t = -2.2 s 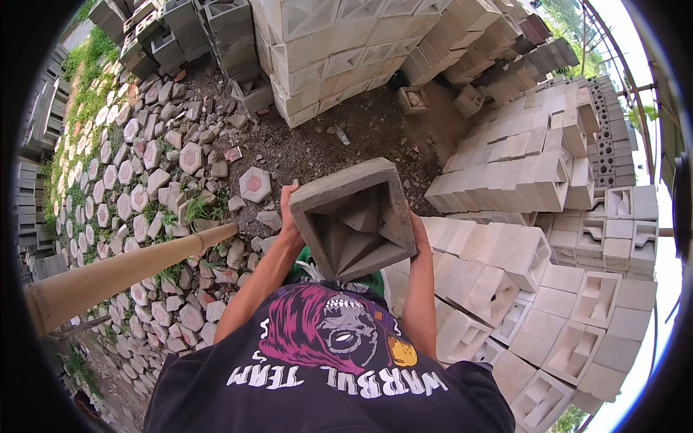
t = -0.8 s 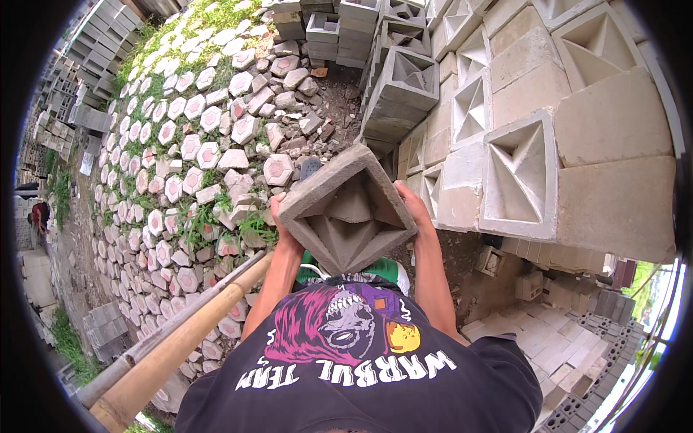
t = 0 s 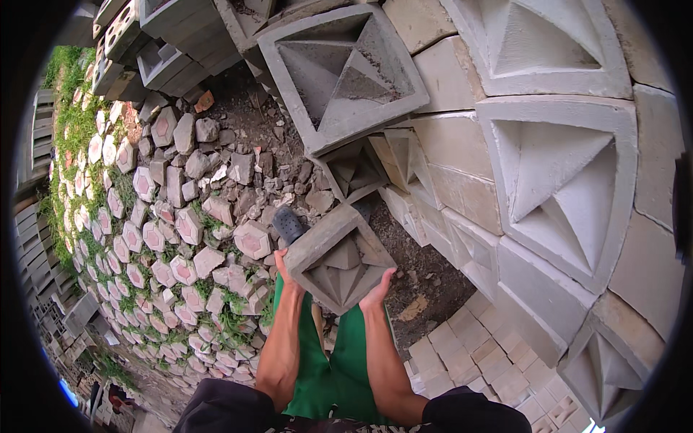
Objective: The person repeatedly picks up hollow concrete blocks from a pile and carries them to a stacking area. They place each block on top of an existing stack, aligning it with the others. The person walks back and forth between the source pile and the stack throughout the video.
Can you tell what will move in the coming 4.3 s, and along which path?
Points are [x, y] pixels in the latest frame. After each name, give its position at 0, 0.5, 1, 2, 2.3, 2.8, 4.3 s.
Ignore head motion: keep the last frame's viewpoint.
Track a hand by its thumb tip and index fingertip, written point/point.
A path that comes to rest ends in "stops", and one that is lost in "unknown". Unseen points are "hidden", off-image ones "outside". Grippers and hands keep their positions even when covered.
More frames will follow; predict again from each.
gray concrete block with star pattern: [339, 260] [353, 203] [356, 176] [354, 173] [357, 173] [358, 169] hidden
left hand: [283, 248]/[303, 241] [311, 190]/[325, 191] [312, 164]/[326, 161] [320, 168]/[334, 167] [322, 172]/[333, 176] [343, 244]/[346, 246] [481, 358]/[469, 359]
right hand: [396, 267]/[379, 256] [375, 216]/[373, 211] [372, 193]/[373, 185] [372, 186]/[372, 182] [371, 188]/[370, 193] [364, 240]/[357, 249] [491, 373]/[469, 372]

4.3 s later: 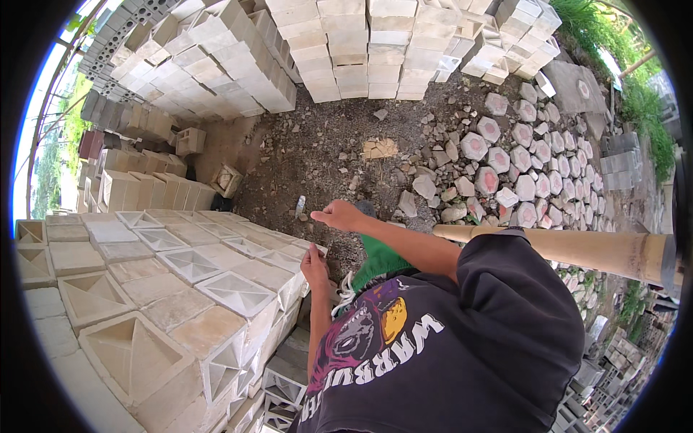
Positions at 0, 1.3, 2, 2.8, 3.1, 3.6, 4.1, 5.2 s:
left hand: [311, 243]/[320, 256] [356, 64]/[355, 66] [454, 49]/[448, 49] [496, 47]/[499, 51] [513, 54]/[514, 54] [562, 85]/[564, 83] [593, 100]/[592, 99] [621, 101]/[622, 102]
right hand: [312, 215]/[331, 226] [406, 91]/[404, 97] [499, 72]/[488, 76] [523, 80]/[517, 79] [535, 77]/[530, 76] [582, 110]/[577, 108] [608, 123]/[603, 119] [631, 119]/[628, 118]

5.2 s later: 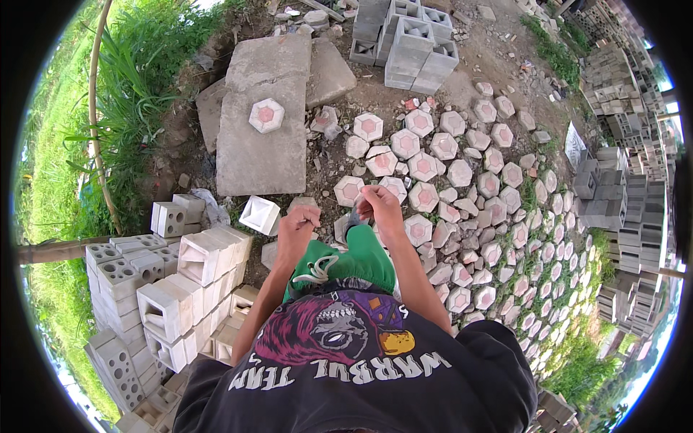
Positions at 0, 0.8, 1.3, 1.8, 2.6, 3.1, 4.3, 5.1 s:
gray concrete block with star pattern: [364, 51] [364, 51] [364, 51] [364, 51] [364, 51] [364, 51] [363, 54] [340, 48]
left hand: [312, 223]/[315, 223] [344, 40]/[343, 44] [353, 16]/[352, 17] outside [350, 43]/[346, 49] [356, 47]/[351, 49] [354, 48]/[346, 46] [330, 47]/[321, 46]
right hand: [368, 188]/[362, 192] [376, 52]/[371, 57] [352, 14]/[352, 19] outside [365, 54]/[362, 58] [365, 63]/[366, 71] [365, 64]/[370, 68] [364, 59]/[363, 67]

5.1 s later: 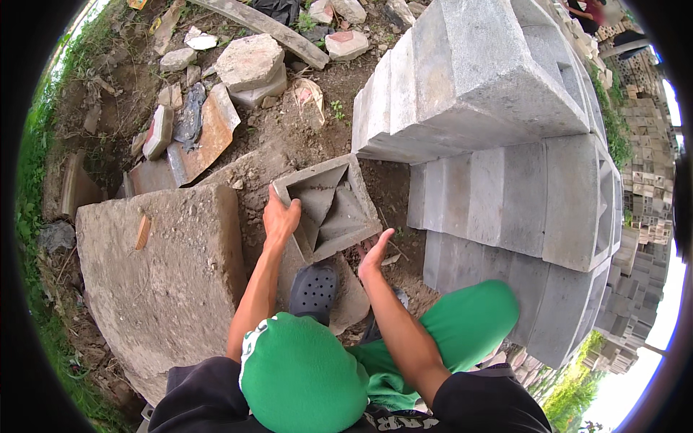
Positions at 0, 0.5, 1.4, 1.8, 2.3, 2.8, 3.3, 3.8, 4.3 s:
gray concrete block with star pattern: [327, 208] [328, 207] [369, 184] hidden hidden hidden hidden hidden hidden
left hand: [296, 201]/[268, 184] [292, 186]/[272, 182] [253, 128]/[277, 128] outside/[644, 129] unknown
right hand: [390, 231]/[379, 230] [372, 209]/[358, 206] [434, 200]/[421, 184] [626, 331]/[618, 307] unknown

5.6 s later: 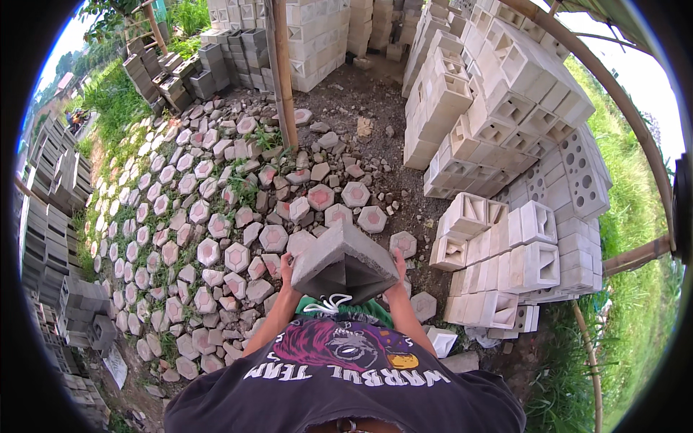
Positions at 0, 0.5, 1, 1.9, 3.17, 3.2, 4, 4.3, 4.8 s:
gray concrete block with star pattern: [344, 265] [366, 229] [359, 156] [375, 126] [375, 69] [373, 67] [335, 47] [320, 45] [293, 36]
left hand: [288, 252]/[308, 250] [316, 209]/[332, 212] [315, 146]/[329, 149] [337, 136]/[347, 137] [344, 71]/[352, 73] [342, 69]/[350, 72] [311, 56]/[317, 55] [301, 56]/[306, 54] [276, 45]/[280, 43]
right hand: [397, 249]/[374, 248] [418, 223]/[398, 217] [403, 148]/[385, 145] [400, 109]/[389, 115] [396, 60]/[384, 62] [394, 57]/[382, 60] [347, 35]/[339, 40] [331, 33]/[325, 37] [300, 28]/[296, 31]

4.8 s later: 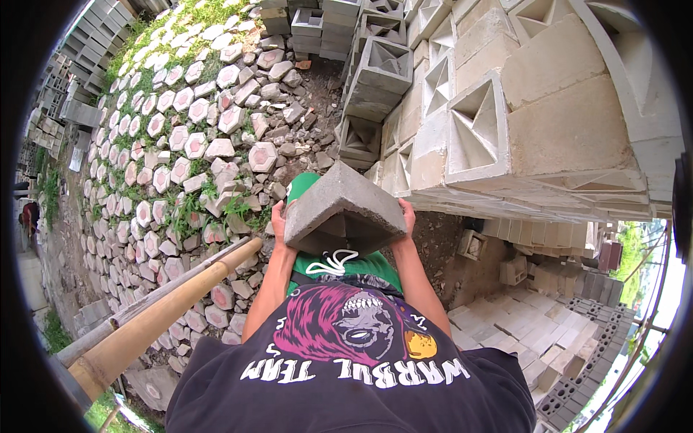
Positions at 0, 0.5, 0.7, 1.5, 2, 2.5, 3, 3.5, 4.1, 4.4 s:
gray concrete block with star pattern: [344, 211] [333, 153] [323, 149] [354, 161] [356, 160] [353, 158] [355, 159] [364, 149] [364, 150] [365, 144]
left hand: [280, 201]/[298, 200] [280, 123]/[300, 129] [283, 115]/[301, 123] [338, 126]/[345, 135] [337, 127]/[344, 136] [336, 130]/[345, 139] [337, 129]/[345, 141] [346, 119]/[355, 132] [342, 128]/[350, 135] [346, 118]/[352, 130]
right hand: [401, 199]/[382, 196] [384, 159]/[369, 151] [369, 165]/[357, 157] [374, 178]/[367, 172] [375, 173]/[369, 167] [371, 168]/[365, 160] [375, 165]/[368, 157] [382, 159]/[376, 153] [372, 152]/[362, 156] [371, 150]/[363, 162]

